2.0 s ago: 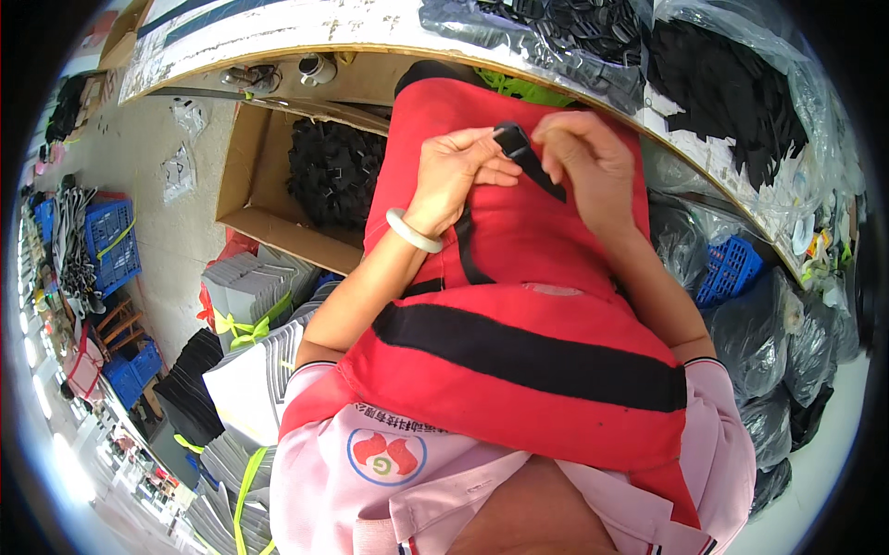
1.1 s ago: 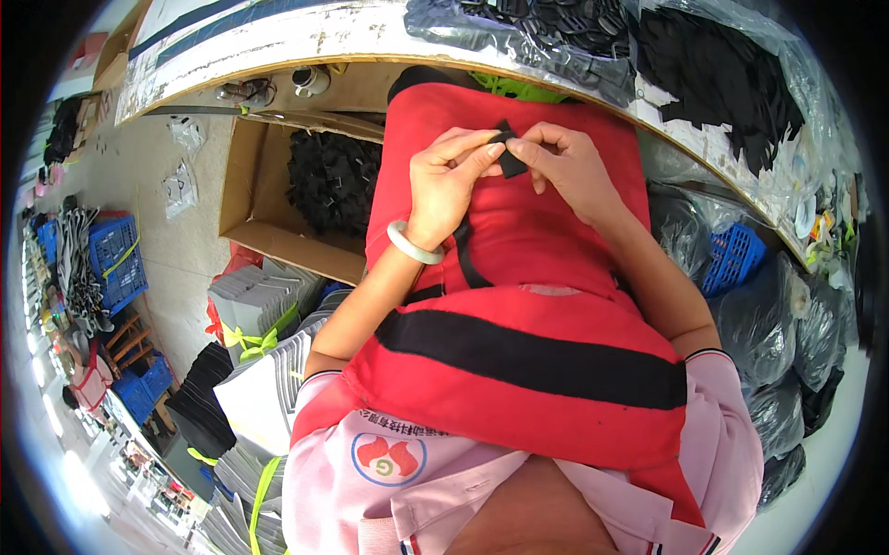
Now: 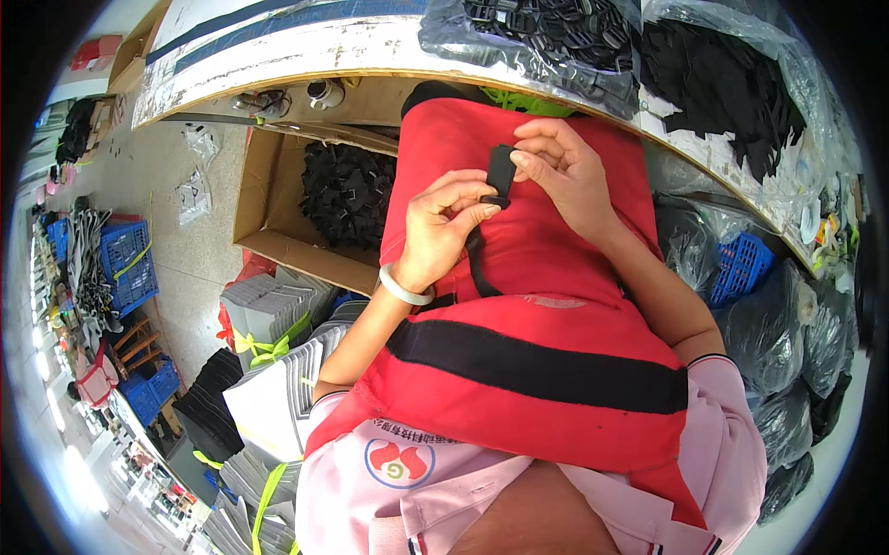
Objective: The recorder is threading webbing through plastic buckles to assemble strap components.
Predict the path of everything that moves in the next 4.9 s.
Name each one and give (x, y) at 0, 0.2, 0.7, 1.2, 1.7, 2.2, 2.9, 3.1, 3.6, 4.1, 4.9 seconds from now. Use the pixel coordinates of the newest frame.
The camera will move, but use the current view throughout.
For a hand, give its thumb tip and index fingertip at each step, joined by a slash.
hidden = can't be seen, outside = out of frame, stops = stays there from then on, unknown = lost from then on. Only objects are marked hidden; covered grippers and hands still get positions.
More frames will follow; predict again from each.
handful of black plastic buckles: hidden hidden hidden hidden hidden hidden hidden outside outside (544, 114) (533, 167)
left hand: (493, 208)/(497, 192) (497, 209)/(498, 192) (359, 239)/(331, 212) (442, 207)/(447, 197) (418, 180)/(422, 176) (381, 212)/(386, 209) (559, 41)/(540, 10) (535, 1)/outside outside (544, 78)/(564, 85) (549, 149)/(550, 166)
right hand: (523, 156)/(521, 143) (523, 164)/(517, 148) (571, 164)/(564, 157) (660, 237)/(652, 231) (643, 202)/(634, 201) (626, 229)/(617, 224) (638, 211)/(639, 207) (647, 210)/(647, 204) (651, 193)/(650, 179) (590, 109)/(584, 112) (688, 137)/(695, 120)

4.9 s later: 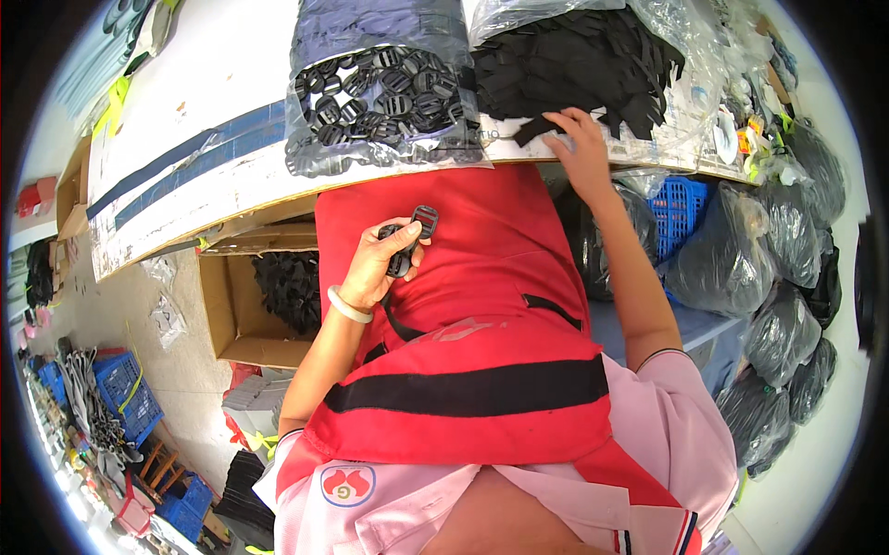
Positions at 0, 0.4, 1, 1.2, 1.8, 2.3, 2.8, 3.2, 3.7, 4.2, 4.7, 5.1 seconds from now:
right hand: (551, 137)/(552, 118) (526, 121)/(530, 107) (521, 87)/(538, 65) (524, 87)/(544, 58) (545, 103)/(551, 96) (535, 91)/(540, 80) (522, 103)/(520, 75) (525, 102)/(536, 82) (544, 113)/(552, 101) (571, 137)/(569, 114) (573, 121)/(577, 107) (546, 83)/(545, 76)

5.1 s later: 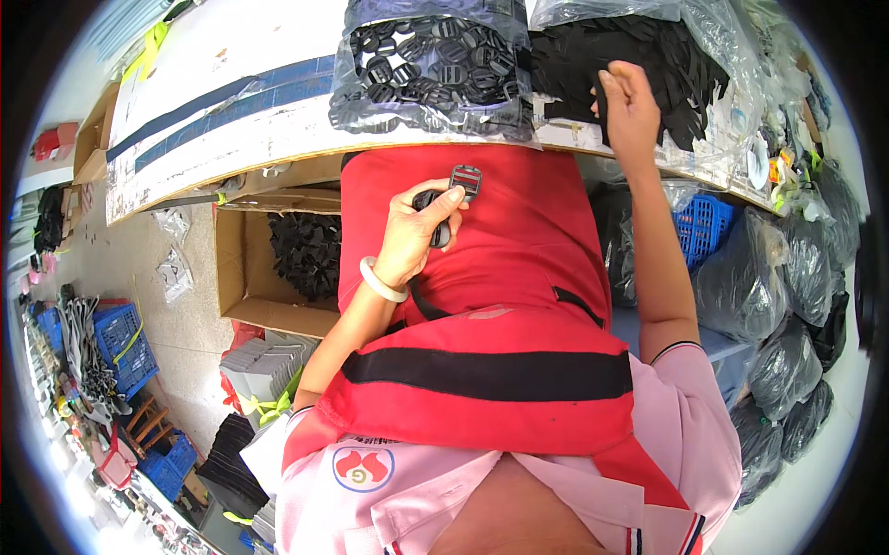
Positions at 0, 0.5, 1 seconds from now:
handful of black plastic buckles: (446, 207) (442, 211) (431, 193)
black webbing strip: (603, 111) (532, 64) (505, 224)
left hand: (455, 193)/(463, 197) (452, 194)/(460, 199) (449, 189)/(452, 178)
right hand: (603, 77)/(602, 70) (547, 79)/(545, 69) (472, 175)/(470, 190)

